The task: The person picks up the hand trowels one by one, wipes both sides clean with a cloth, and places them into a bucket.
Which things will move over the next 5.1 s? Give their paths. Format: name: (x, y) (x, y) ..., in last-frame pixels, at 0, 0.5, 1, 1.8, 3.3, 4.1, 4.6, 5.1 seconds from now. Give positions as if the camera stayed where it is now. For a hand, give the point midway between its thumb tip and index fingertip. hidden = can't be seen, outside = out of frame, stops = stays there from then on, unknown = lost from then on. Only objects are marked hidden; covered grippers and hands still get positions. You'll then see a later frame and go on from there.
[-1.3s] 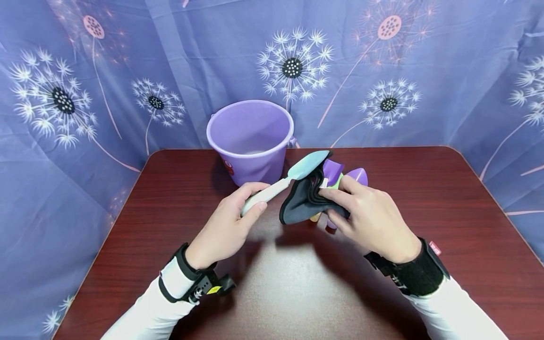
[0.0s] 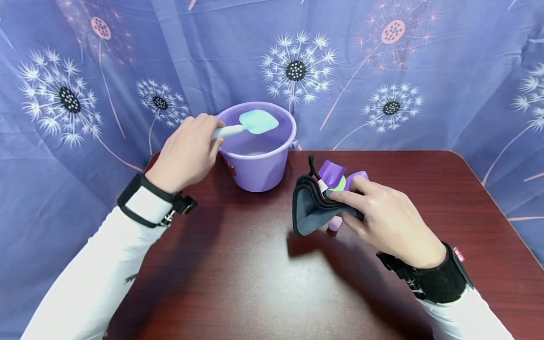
light blue trowel with white handle: (241, 127) (236, 132) (238, 140) (239, 146) stops
folded dark grey cloth: (319, 204) (319, 206) (320, 206) (320, 207) (347, 174) (357, 167) stops
left hand: (225, 134) (229, 130) (231, 139) (231, 137) (277, 146) (311, 196) (313, 199) (308, 192)
right hand: (339, 205) (338, 207) (340, 208) (340, 210) (369, 181) (378, 173) stops

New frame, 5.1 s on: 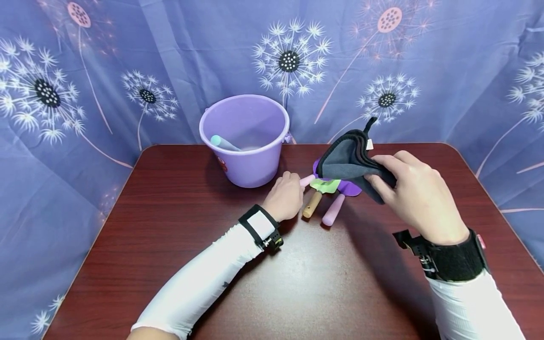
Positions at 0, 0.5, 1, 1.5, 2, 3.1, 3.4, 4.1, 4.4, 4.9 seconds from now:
purple square trowel with pink handle: (316, 176) (307, 171) (293, 181) (287, 188) (288, 193) (293, 185) (295, 185) (291, 187) (291, 186) (286, 175)
folded dark grey cloth: (352, 161) (350, 156) (330, 166) (317, 175) (318, 177) (338, 164) (332, 167) (321, 176) stops
left hand: (303, 188) (292, 184) (284, 192) (280, 197) (279, 205) (280, 198) (282, 202) (282, 197) (281, 194) (273, 185)
right hand: (373, 169) (375, 161) (348, 173) (333, 189) (331, 185) (351, 174) (343, 179) (332, 184) stops

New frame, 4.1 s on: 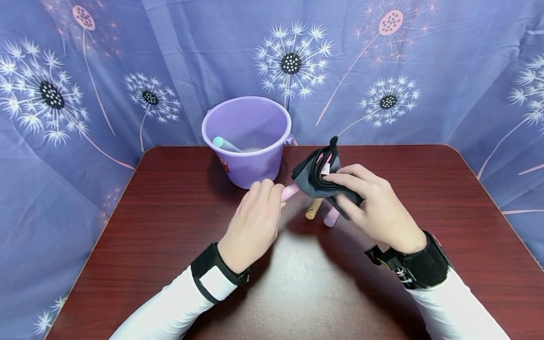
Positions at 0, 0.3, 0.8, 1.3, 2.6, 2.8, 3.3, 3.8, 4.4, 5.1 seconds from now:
purple square trowel with pink handle: (299, 186) (297, 185) (292, 175) (291, 172) (297, 182) (298, 183) (296, 188) (288, 192) (294, 190) (297, 184)
folded dark grey cloth: (323, 178) (323, 180) (322, 181) (326, 177) (325, 181) (323, 184) (319, 188) (313, 187) (317, 181) (331, 172)
left hand: (284, 198) (284, 195) (276, 186) (271, 184) (274, 194) (276, 195) (280, 198) (283, 197) (280, 199) (275, 197)
right hand: (334, 185) (331, 186) (334, 182) (345, 177) (344, 180) (341, 181) (337, 183) (336, 181) (343, 173) (358, 168)

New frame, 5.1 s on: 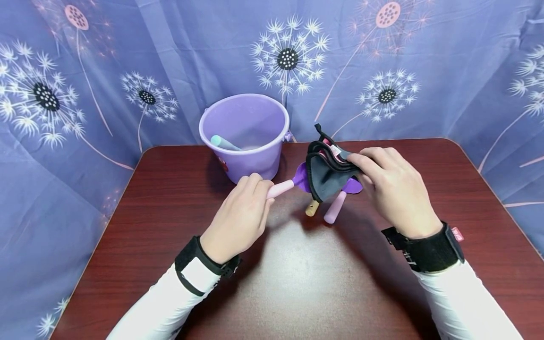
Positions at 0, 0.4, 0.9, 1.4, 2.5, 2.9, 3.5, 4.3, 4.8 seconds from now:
purple square trowel with pink handle: (295, 181) (292, 179) (292, 179) (291, 185) (282, 190) (281, 190) (294, 181) (289, 176) (288, 179)
folded dark grey cloth: (329, 169) (330, 169) (326, 177) (315, 187) (308, 185) (310, 178) (321, 168) (329, 164) (330, 175)
right hand: (357, 164) (358, 166) (352, 173) (337, 182) (331, 181) (333, 176) (348, 165) (359, 161) (358, 168)

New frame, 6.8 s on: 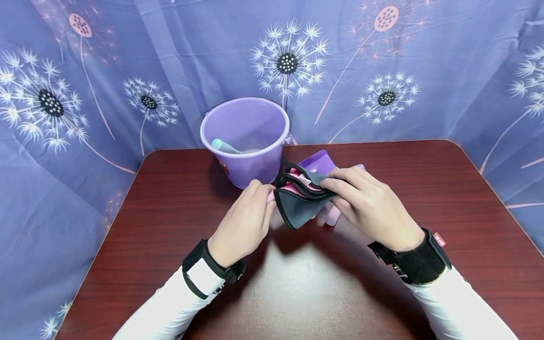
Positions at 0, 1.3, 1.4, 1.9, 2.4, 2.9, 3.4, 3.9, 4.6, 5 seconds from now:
purple square trowel with pink handle: (298, 174) (287, 193) (289, 193) (301, 185) (301, 185) (303, 183) (297, 182) (288, 188) (299, 184) (301, 185)
folded dark grey cloth: (303, 193) (312, 183) (316, 178) (338, 158) (349, 152) (341, 154) (322, 165) (315, 169) (325, 179) (335, 169)
left hand: (276, 195) (285, 205) (285, 206) (283, 201) stops
right hand: (332, 187) (343, 174) (346, 171) (362, 161) (372, 155) (363, 161) (344, 174) (340, 178) (358, 170) (367, 163)

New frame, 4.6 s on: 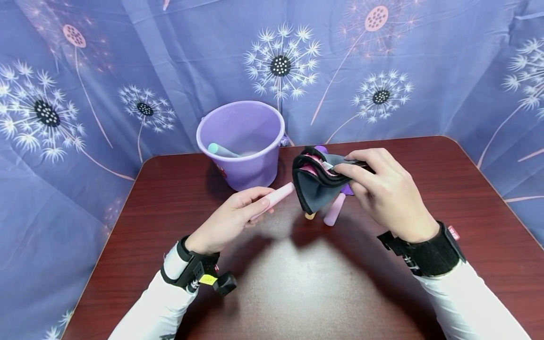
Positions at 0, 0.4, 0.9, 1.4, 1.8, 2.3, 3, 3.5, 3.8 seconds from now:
purple square trowel with pink handle: (294, 185) (296, 186) (294, 185) (291, 180) (289, 176) (290, 176) (285, 175) stops
folded dark grey cloth: (320, 179) (329, 169) (337, 161) (341, 154) (335, 156) (321, 169) (310, 183) (312, 184) (321, 180)
left hand: (278, 201) (277, 202) (276, 200) (271, 199) (272, 196) (274, 196) (271, 195) stops
right hand: (352, 170) (360, 162) (364, 158) (368, 157) (360, 164) (345, 174) (332, 183) (336, 183) (343, 177)

